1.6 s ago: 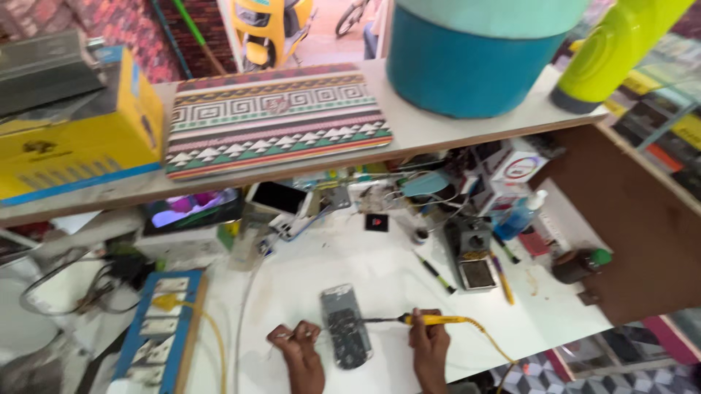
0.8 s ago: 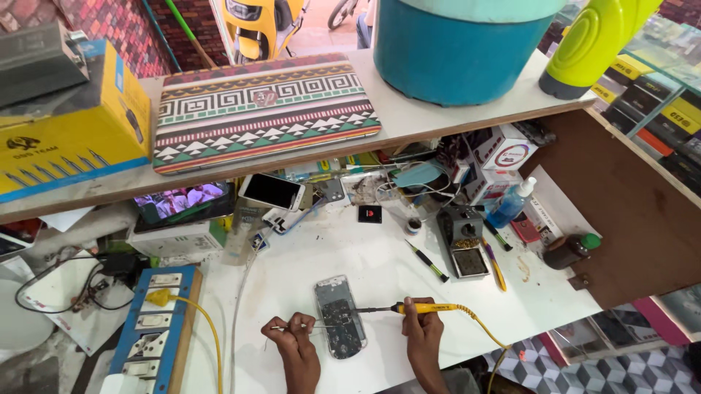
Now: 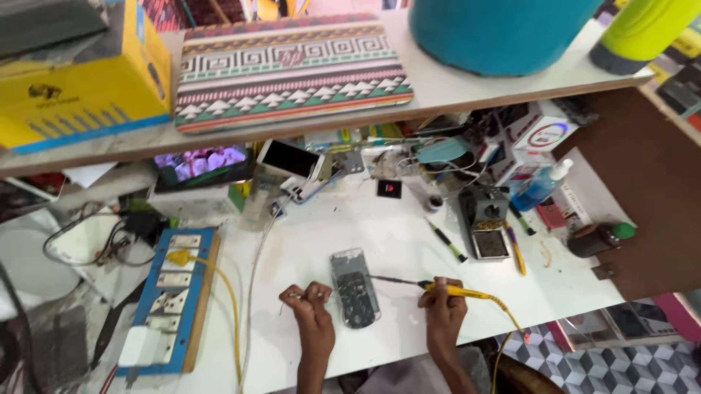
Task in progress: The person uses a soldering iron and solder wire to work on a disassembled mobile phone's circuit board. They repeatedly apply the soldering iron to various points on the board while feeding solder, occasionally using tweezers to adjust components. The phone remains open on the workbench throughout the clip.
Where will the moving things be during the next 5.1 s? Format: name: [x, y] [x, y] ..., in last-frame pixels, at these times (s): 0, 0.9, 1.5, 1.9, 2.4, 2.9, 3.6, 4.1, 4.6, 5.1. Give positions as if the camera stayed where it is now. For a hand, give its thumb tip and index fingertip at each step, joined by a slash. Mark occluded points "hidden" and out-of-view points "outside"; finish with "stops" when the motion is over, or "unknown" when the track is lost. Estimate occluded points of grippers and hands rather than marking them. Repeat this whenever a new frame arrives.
yellow soldering iron: [440, 289] [439, 295] [437, 296] [437, 297] [435, 319] [439, 300] [437, 298] [437, 294] [434, 291] [434, 286]
right hand: [441, 280]/[433, 285] [441, 285]/[434, 292] [439, 285]/[431, 293] [439, 286]/[432, 292] [434, 308]/[433, 312] [442, 288]/[436, 298] [437, 283]/[433, 293] [433, 284]/[428, 294] [434, 279]/[427, 289] [432, 275]/[425, 286]

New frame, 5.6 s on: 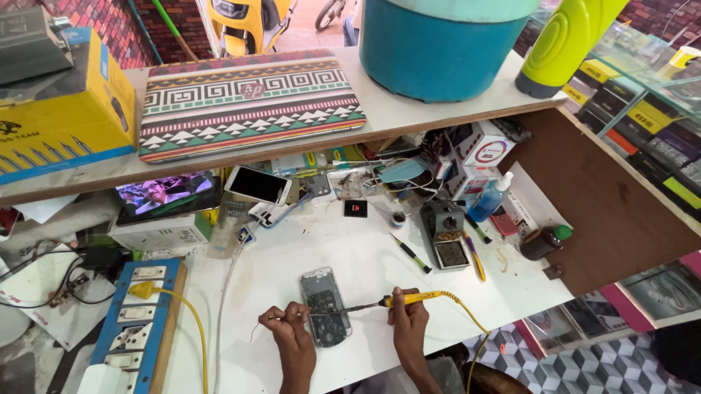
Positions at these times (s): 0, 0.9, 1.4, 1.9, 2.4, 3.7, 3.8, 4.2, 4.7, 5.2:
left hand: [293, 310]/[286, 315] [294, 310]/[288, 317] [289, 310]/[281, 316] [290, 311]/[284, 319] [286, 309]/[279, 318] [279, 297]/[272, 305] [279, 297]/[273, 305] [285, 308]/[277, 313] stops
right hand: [397, 288]/[392, 301] [396, 291]/[392, 302] [397, 292]/[393, 302] [402, 294]/[398, 303] [410, 295]/[405, 301] [394, 286]/[390, 296] stops

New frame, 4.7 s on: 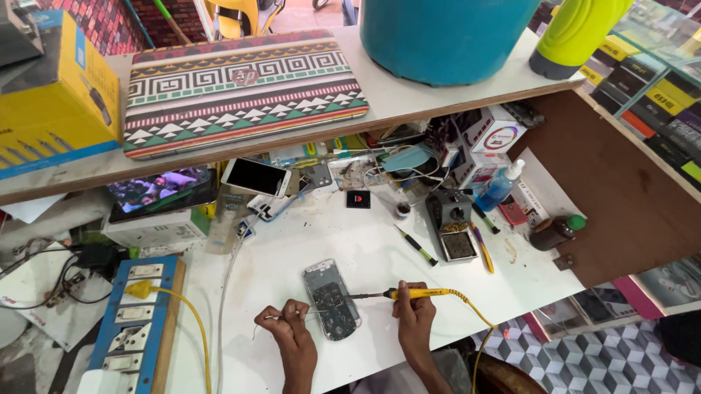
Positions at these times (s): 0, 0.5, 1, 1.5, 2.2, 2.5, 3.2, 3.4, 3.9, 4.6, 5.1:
right hand: [402, 284]/[398, 295] [403, 284]/[399, 293] [411, 287]/[404, 295] [414, 285]/[410, 295] [417, 288]/[412, 298] [414, 288]/[409, 297] [411, 286]/[406, 296] [414, 288]/[409, 300] [413, 291]/[410, 301] [409, 285]/[406, 297] [413, 291]/[411, 301]

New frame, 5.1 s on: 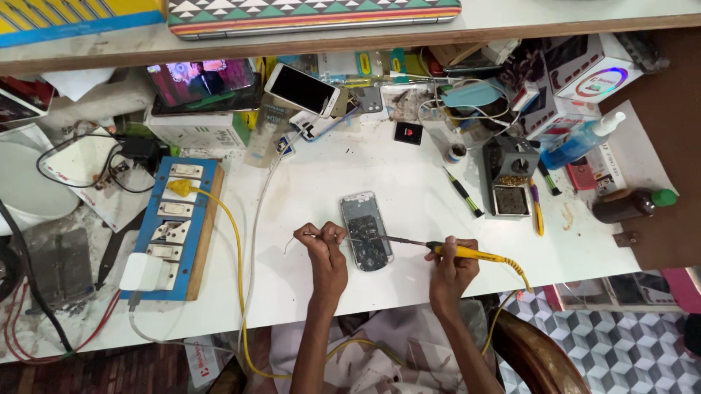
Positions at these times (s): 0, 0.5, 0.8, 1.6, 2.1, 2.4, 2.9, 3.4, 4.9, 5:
yellow soldering iron: [450, 250] [435, 269] [425, 285] [453, 241] [454, 244] [457, 243] [456, 239] [451, 238] [445, 289] [458, 268]
right hand: [452, 239]/[447, 248] [422, 258]/[429, 261] [414, 269]/[419, 271] [454, 228]/[449, 239] [456, 231]/[451, 244] [458, 231]/[452, 242] [457, 226]/[452, 239] [452, 226]/[447, 238] [435, 275]/[436, 279] [457, 258]/[455, 263]

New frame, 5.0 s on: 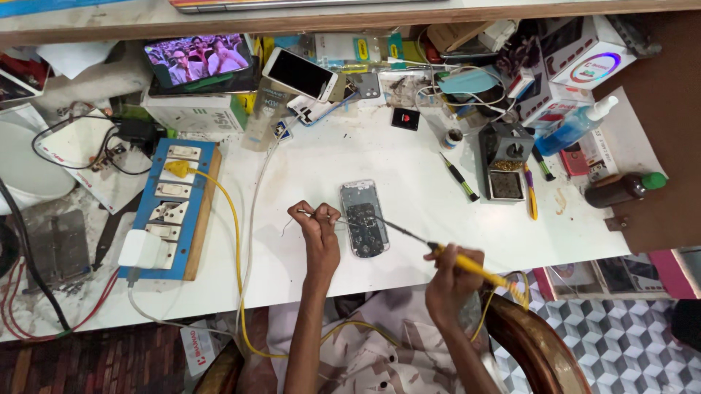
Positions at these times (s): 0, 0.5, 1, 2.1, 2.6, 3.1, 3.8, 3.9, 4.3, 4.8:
yellow soldering iron: [451, 256] [447, 232] [447, 235] [447, 231] [449, 238] [434, 286] [457, 234] [455, 236] [453, 242] [448, 238]
right hand: [450, 246]/[448, 252] [449, 219]/[443, 228] [452, 223]/[444, 233] [453, 220]/[444, 228] [452, 228]/[445, 238] [425, 275]/[427, 279] [461, 221]/[451, 230] [458, 224]/[451, 235] [455, 228]/[450, 242] [451, 225]/[445, 241]

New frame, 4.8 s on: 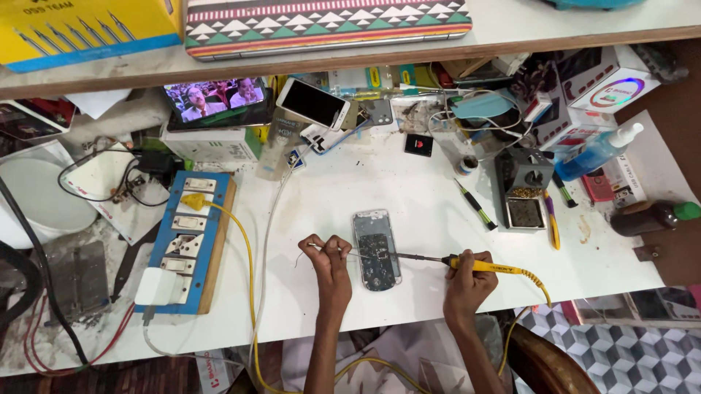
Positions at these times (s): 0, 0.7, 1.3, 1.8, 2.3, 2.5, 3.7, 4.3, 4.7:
yellow soldering iron: [466, 263] [468, 261] [462, 258] [462, 259] [461, 279] [452, 307] [467, 252] [466, 255] [466, 258]
metal tweezers: [328, 248] [325, 248] [327, 247] [326, 246] [327, 247] [328, 247] hidden [289, 214] [289, 214]
left hand: [331, 239]/[326, 246] [331, 239]/[324, 243] [331, 237]/[325, 244] [330, 236]/[325, 243] [332, 238]/[326, 244] [333, 238]/[327, 244] [305, 218]/[324, 209] [287, 269]/[293, 248] [325, 290]/[317, 264]
right hand: [468, 249]/[463, 266] [471, 248]/[461, 257] [464, 246]/[458, 256] [464, 247]/[458, 255] [453, 272]/[453, 272] [439, 295]/[444, 292] [472, 239]/[460, 247] [471, 243]/[458, 252] [472, 245]/[459, 253]

